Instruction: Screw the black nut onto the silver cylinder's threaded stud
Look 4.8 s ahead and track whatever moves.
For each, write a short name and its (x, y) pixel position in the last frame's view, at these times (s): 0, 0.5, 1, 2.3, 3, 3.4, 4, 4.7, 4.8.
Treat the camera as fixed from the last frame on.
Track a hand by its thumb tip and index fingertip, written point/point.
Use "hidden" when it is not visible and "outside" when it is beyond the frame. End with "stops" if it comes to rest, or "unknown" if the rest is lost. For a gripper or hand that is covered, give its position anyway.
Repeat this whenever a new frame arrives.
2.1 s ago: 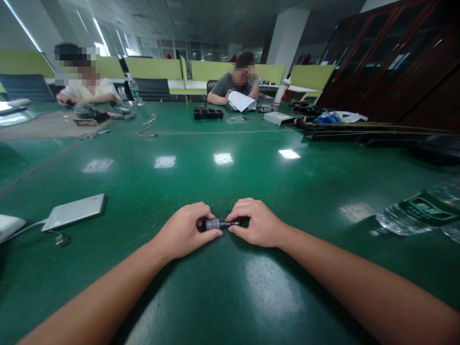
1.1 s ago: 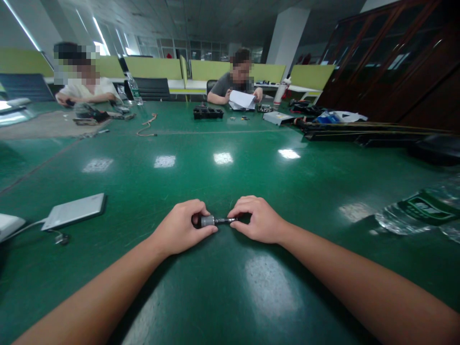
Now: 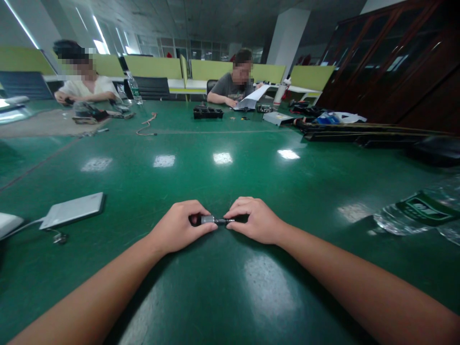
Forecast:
left hand: (217, 226)/(213, 221) (219, 234)/(220, 225) (219, 232)/(221, 224) (218, 231)/(218, 222) (215, 228)/(216, 221) (214, 226)/(214, 219) (211, 224)/(212, 219) (219, 236)/(219, 224) (219, 235)/(220, 224)
right hand: (227, 225)/(223, 222) (224, 230)/(220, 226) (224, 230)/(221, 228) (228, 228)/(225, 225) (230, 225)/(227, 222) (232, 223)/(229, 220) (233, 218)/(231, 216) (224, 231)/(219, 226) (224, 231)/(219, 227)

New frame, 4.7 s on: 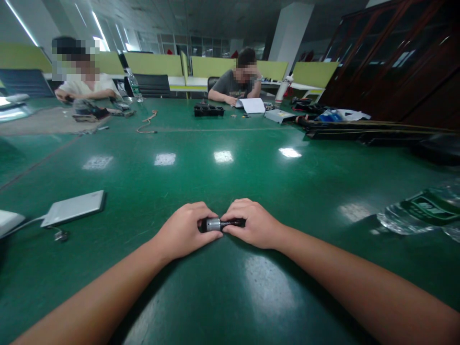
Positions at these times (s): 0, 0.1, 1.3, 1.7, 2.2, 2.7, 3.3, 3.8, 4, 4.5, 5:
silver cylinder with threaded stud: (213, 224) (214, 224) (213, 224) (212, 222) (211, 222) (208, 219) (206, 217) (212, 224) stops
black nut: (230, 222) (230, 222) (233, 222) (234, 222) (235, 221) (235, 217) (238, 213) (231, 220) stops
left hand: (220, 235)/(220, 223) (219, 234)/(220, 223) (220, 234)/(218, 222) (219, 232)/(218, 222) (219, 232)/(216, 221) (217, 228)/(215, 219) (214, 225)/(212, 217) (221, 232)/(223, 223) (220, 232)/(219, 223) stops
right hand: (224, 229)/(220, 225) (224, 230)/(220, 225) (229, 228)/(225, 226) (229, 227)/(226, 225) (231, 226)/(228, 223) (233, 222)/(230, 221) (237, 217)/(233, 216) (225, 227)/(220, 222) stops

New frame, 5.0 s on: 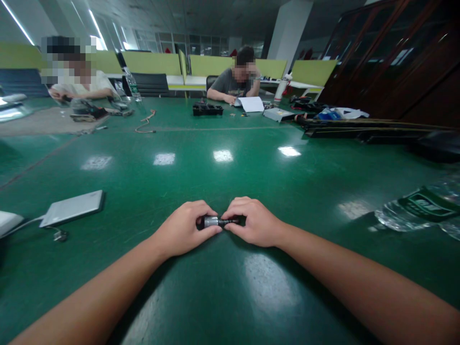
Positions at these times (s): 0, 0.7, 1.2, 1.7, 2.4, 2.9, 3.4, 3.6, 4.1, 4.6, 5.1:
silver cylinder with threaded stud: (211, 221) (211, 221) (211, 221) (211, 221) (208, 219) (203, 214) (206, 214) (212, 222) stops
black nut: (231, 220) (232, 220) (233, 220) (234, 220) (234, 217) (237, 209) (233, 213) (229, 219) stops
left hand: (219, 229)/(217, 222) (219, 229)/(217, 222) (219, 229)/(218, 222) (219, 229)/(218, 222) (217, 225)/(215, 220) (212, 219)/(210, 215) (214, 221)/(215, 215) (221, 234)/(224, 218) (219, 228)/(218, 220) stops
right hand: (226, 227)/(221, 223) (228, 227)/(223, 224) (228, 227)/(224, 223) (230, 226)/(226, 223) (233, 223)/(229, 221) (236, 213)/(232, 212) (229, 219)/(225, 216) (222, 226)/(220, 220) (224, 225)/(219, 220) stops

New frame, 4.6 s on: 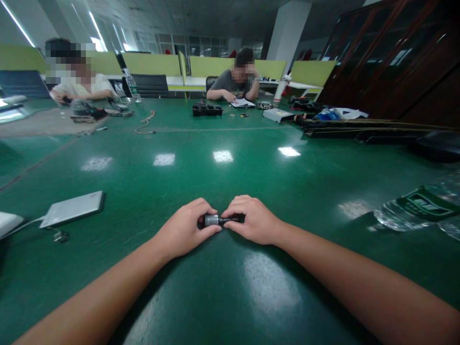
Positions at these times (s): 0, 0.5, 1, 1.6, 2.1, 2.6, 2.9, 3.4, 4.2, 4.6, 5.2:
black nut: (231, 218) (232, 219) (233, 219) (234, 218) (234, 216) (238, 209) (237, 209) (230, 218) (231, 219) stops
left hand: (220, 228)/(218, 220) (220, 228)/(218, 220) (220, 228)/(218, 220) (219, 226)/(217, 219) (218, 226)/(216, 218) (215, 221)/(212, 215) (215, 220)/(211, 214) (220, 228)/(217, 218) stops
right hand: (224, 224)/(221, 221) (227, 225)/(222, 222) (228, 224)/(224, 222) (231, 223)/(226, 220) (232, 221)/(229, 220) (236, 213)/(233, 212) (237, 213)/(233, 211) (225, 223)/(220, 219) (224, 226)/(220, 223) (226, 225)/(222, 223) (229, 225)/(225, 222)

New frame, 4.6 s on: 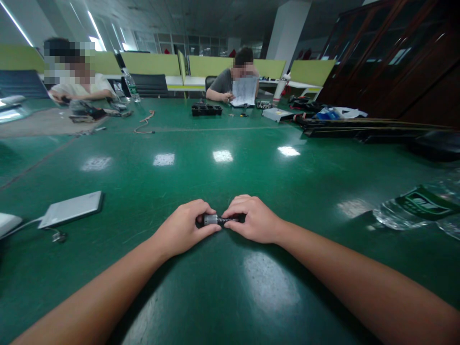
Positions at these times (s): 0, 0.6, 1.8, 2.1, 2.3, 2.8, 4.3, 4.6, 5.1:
black nut: (231, 218) (233, 220) (235, 214) (238, 209) (237, 211) (229, 219) stops
right hand: (226, 225)/(221, 222) (228, 225)/(224, 222) (232, 219)/(230, 217) (237, 212)/(236, 211) (234, 217)/(232, 214) (223, 226)/(219, 220) (227, 225)/(224, 222) stops

